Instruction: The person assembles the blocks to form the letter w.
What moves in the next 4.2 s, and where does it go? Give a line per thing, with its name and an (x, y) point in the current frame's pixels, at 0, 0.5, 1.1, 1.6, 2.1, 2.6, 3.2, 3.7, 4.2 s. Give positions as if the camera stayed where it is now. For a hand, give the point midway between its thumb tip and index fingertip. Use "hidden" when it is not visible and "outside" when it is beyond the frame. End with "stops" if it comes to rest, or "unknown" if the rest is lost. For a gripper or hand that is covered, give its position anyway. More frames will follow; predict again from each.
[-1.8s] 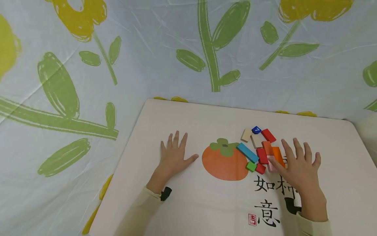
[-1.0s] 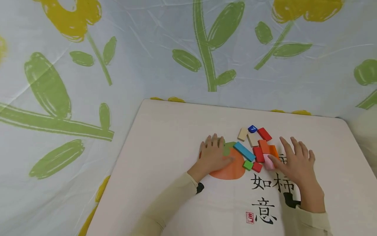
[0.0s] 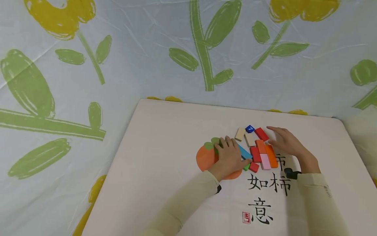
long light blue block: (245, 153) (246, 154) (245, 153) (240, 152) (232, 147) (230, 147) (204, 144) (184, 147) (175, 150)
red rectangular block: (262, 134) (261, 135) (261, 135) (261, 135) (262, 135) (263, 135) (263, 131) (230, 123) (197, 124)
small green square block: (246, 167) (246, 167) (244, 167) (242, 166) (238, 163) stops
left hand: (244, 150) (244, 151) (242, 150) (238, 150) (231, 148) (229, 148) (203, 146) (183, 149) (174, 151)
right hand: (269, 135) (265, 135) (265, 135) (265, 135) (266, 135) (266, 135) (265, 131) (234, 123) (200, 125)

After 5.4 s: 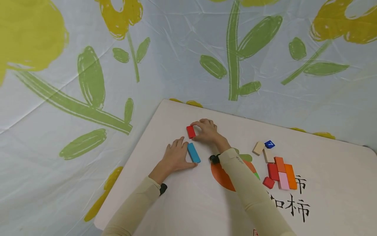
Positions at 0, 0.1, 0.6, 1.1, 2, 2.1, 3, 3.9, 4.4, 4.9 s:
small green square block: (257, 176) (257, 176) (257, 176) (257, 176) (257, 176) (257, 176) (257, 176) (257, 176) (257, 176) (251, 171)
left hand: (193, 154) (193, 153) (196, 148) stops
right hand: (193, 132) (194, 131) (206, 131) (208, 134) (225, 139) (230, 140) (261, 153) (262, 177) (261, 178) (255, 173)

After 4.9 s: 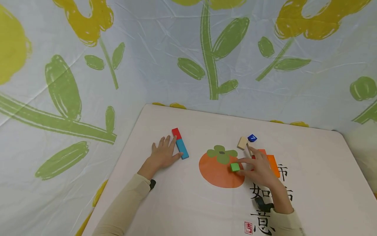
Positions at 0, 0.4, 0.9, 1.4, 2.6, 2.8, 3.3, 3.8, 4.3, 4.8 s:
small green square block: (235, 167) (219, 160) (200, 157) (192, 160) stops
right hand: (239, 169) (222, 163) (204, 159) (195, 162) (194, 163) (195, 162) (211, 161) (233, 159) (249, 149) (247, 143)

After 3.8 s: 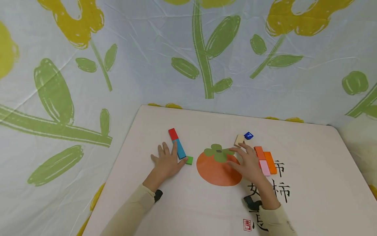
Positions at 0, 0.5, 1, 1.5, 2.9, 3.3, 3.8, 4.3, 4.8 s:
plain wooden block: (239, 140) (239, 140) (239, 140) (238, 140) (202, 150) (198, 152) stops
right hand: (230, 158) (245, 146) (243, 141) (242, 142) (204, 151) (201, 153) stops

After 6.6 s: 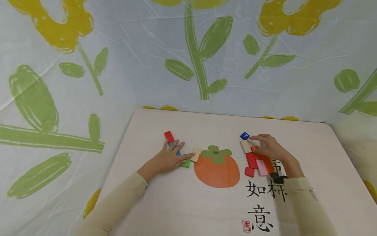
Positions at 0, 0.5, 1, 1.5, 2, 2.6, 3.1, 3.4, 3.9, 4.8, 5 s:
plain wooden block: (246, 146) (244, 144) (244, 144) (243, 144) (227, 141) (206, 140) (200, 141) stops
right hand: (253, 146) (248, 145) (248, 145) (247, 146) (231, 144) (210, 143) (204, 143) stops

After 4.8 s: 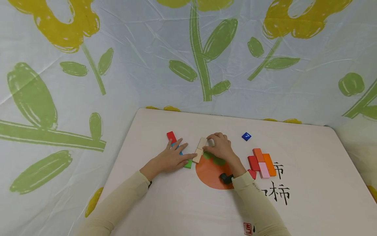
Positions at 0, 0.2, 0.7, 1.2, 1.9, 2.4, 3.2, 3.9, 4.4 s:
small red square block: (253, 174) (253, 174) (253, 174) (253, 174) (252, 174) (249, 174) (229, 147) (211, 135) (211, 137)

